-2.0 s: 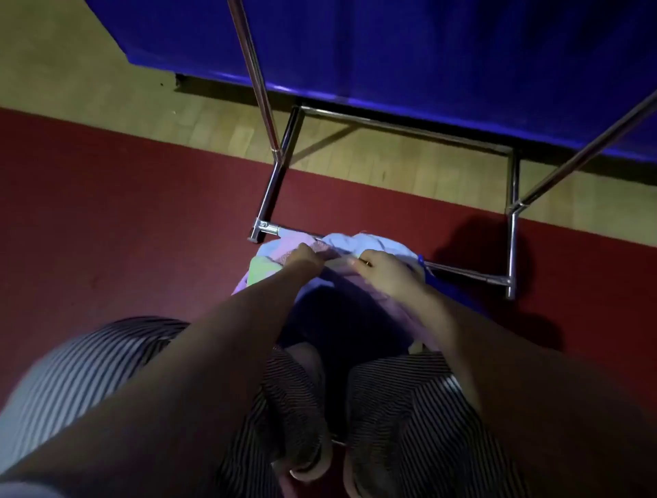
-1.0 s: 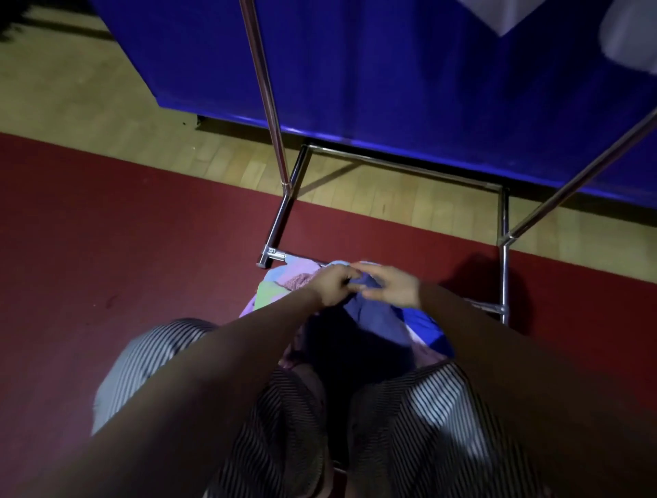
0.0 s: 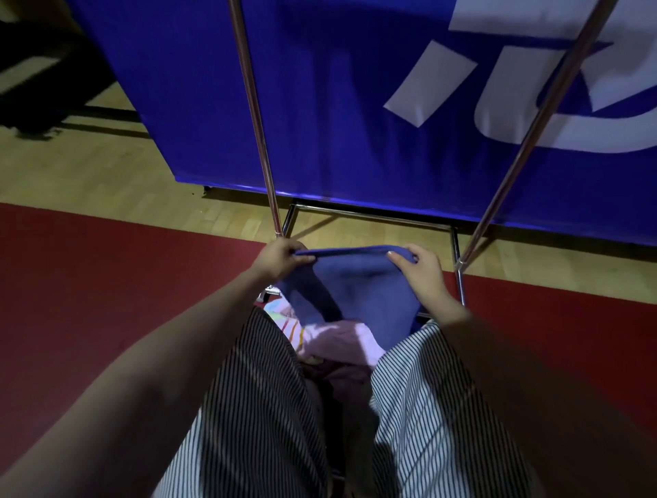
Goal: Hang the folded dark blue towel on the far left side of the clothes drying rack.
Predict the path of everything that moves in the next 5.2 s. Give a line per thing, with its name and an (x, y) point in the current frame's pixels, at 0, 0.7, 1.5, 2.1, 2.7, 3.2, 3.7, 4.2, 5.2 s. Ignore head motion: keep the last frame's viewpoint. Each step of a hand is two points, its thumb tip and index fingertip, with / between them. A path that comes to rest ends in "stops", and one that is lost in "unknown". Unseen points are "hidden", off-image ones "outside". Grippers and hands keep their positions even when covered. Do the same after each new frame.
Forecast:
dark blue towel: (354, 291) (352, 291) (338, 306) (352, 284) (349, 287) (350, 293) (367, 289) (358, 299) (354, 280)
left hand: (312, 258)/(307, 262) (362, 263)/(358, 264) (347, 267)/(346, 266) (332, 252)/(327, 253) (341, 253)/(331, 250) (334, 250)/(331, 256) (338, 255)/(338, 257) (359, 258)/(334, 264) (352, 257)/(354, 257)
right hand: (388, 255)/(397, 265) (364, 252)/(363, 272) (361, 286)/(365, 259) (382, 258)/(379, 250) (377, 253)/(382, 254) (376, 250)/(375, 251) (377, 247)/(374, 249) (379, 244)/(376, 247) (366, 251)/(366, 253)

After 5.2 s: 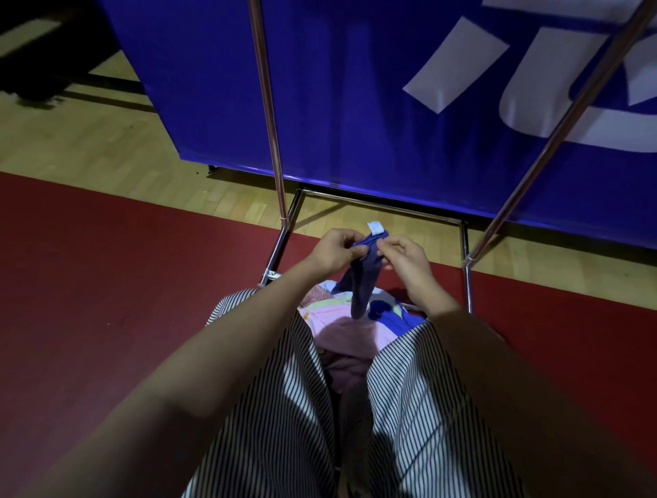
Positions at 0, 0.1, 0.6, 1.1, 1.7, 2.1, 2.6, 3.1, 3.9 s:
dark blue towel: (362, 272) (360, 278) (370, 277) (356, 264) (360, 280) (347, 239) (319, 76) outside outside
left hand: (362, 248)/(364, 248) (361, 245)/(365, 247) (382, 260)/(385, 249) (351, 208)/(364, 220) (379, 241)/(363, 258) (379, 196)/(362, 221) (286, 65)/(310, 108) outside outside
right hand: (377, 242)/(377, 245) (372, 246)/(382, 236) (388, 229)/(384, 225) (358, 256)/(352, 251) (420, 244)/(415, 257) (382, 185)/(371, 206) outside/(356, 25) outside outside

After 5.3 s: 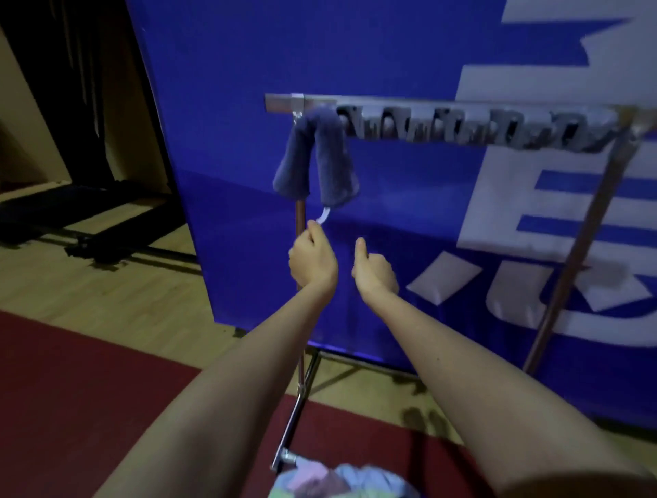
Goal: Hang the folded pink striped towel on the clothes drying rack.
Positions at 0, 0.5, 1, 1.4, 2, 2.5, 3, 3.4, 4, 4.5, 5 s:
pink striped towel: outside outside outside outside (374, 497) (379, 480) (373, 494) (378, 492) (386, 465) (390, 494) outside
left hand: (304, 222)/(322, 245) (360, 390)/(361, 422) outside/(329, 493) outside (363, 454)/(359, 454) (344, 418)/(350, 421) (370, 433)/(370, 448) (345, 496)/(341, 492) (331, 401)/(328, 412) (373, 420)/(377, 422) (377, 429)/(378, 423)
right hand: (363, 237)/(356, 266) (373, 413)/(380, 448) (351, 493)/outside outside (361, 464)/(367, 473) (383, 435)/(382, 444) (365, 428)/(381, 444) (397, 412)/(396, 418) (425, 406)/(426, 412) (377, 426)/(373, 436) (407, 414)/(370, 434)

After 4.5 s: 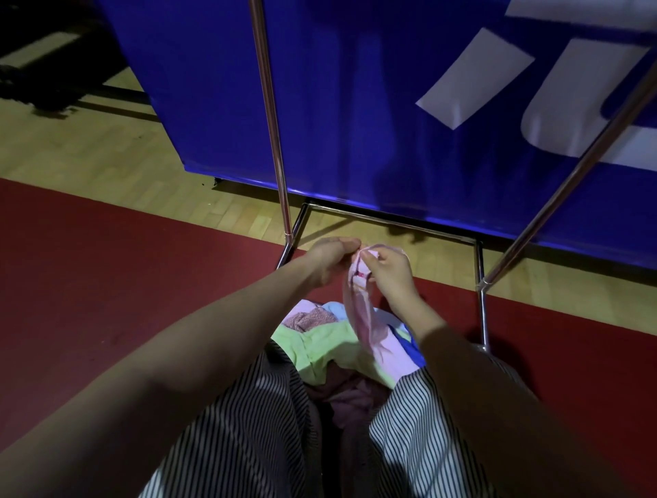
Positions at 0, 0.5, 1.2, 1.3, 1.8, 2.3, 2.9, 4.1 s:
pink striped towel: (372, 313) (371, 324) (371, 316) (369, 310) (368, 307) (367, 305) (397, 287) (429, 234)
left hand: (358, 245)/(363, 246) (362, 255)/(363, 247) (346, 264)/(350, 260) (336, 264)/(342, 264) (342, 262)/(328, 263) (337, 262)/(335, 265) (347, 217)/(342, 225) outside/(361, 7)
right hand: (362, 251)/(358, 262) (400, 236)/(354, 261) (359, 279)/(363, 278) (364, 275)/(366, 277) (384, 276)/(389, 266) (402, 261)/(395, 255) (426, 218)/(427, 217) (525, 24)/(532, 44)

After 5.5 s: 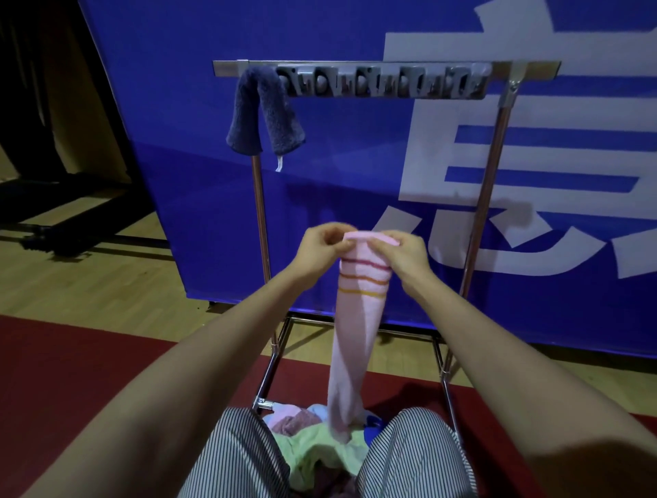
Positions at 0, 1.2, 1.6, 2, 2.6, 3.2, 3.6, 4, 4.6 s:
pink striped towel: (357, 323) (349, 326) (361, 335) (343, 318) (338, 313) (325, 306) (336, 296) (325, 261) (282, 184)
left hand: (349, 241)/(355, 232) (331, 218)/(346, 237) (366, 287)/(372, 292) (347, 228)/(345, 239) (334, 261)/(333, 273) (344, 224)/(341, 249) (317, 236)/(342, 262) (296, 187)/(318, 197) (251, 84)/(261, 98)
right hand: (370, 239)/(369, 238) (353, 254)/(346, 249) (367, 226)/(360, 237) (345, 274)/(339, 285) (368, 239)/(355, 264) (336, 216)/(320, 238) (332, 207)/(332, 227) (324, 167)/(312, 188) (289, 87)/(280, 101)

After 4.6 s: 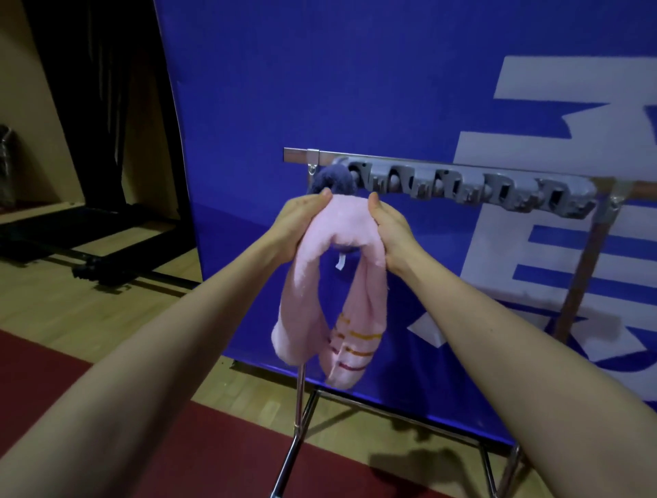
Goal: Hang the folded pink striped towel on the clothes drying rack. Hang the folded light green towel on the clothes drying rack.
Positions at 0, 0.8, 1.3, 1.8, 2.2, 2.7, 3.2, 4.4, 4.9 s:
pink striped towel: (337, 272) (328, 236) (332, 264) (333, 266) (335, 226) stops
left hand: (330, 193)/(338, 208) (324, 148)/(331, 165) unknown
right hand: (367, 196)/(354, 205) (359, 153)/(345, 167) (356, 166)/(345, 178) (357, 164)/(356, 180) (375, 224)/(364, 243) (397, 349)/(392, 384) (378, 480)/outside outside (417, 474)/(413, 485)

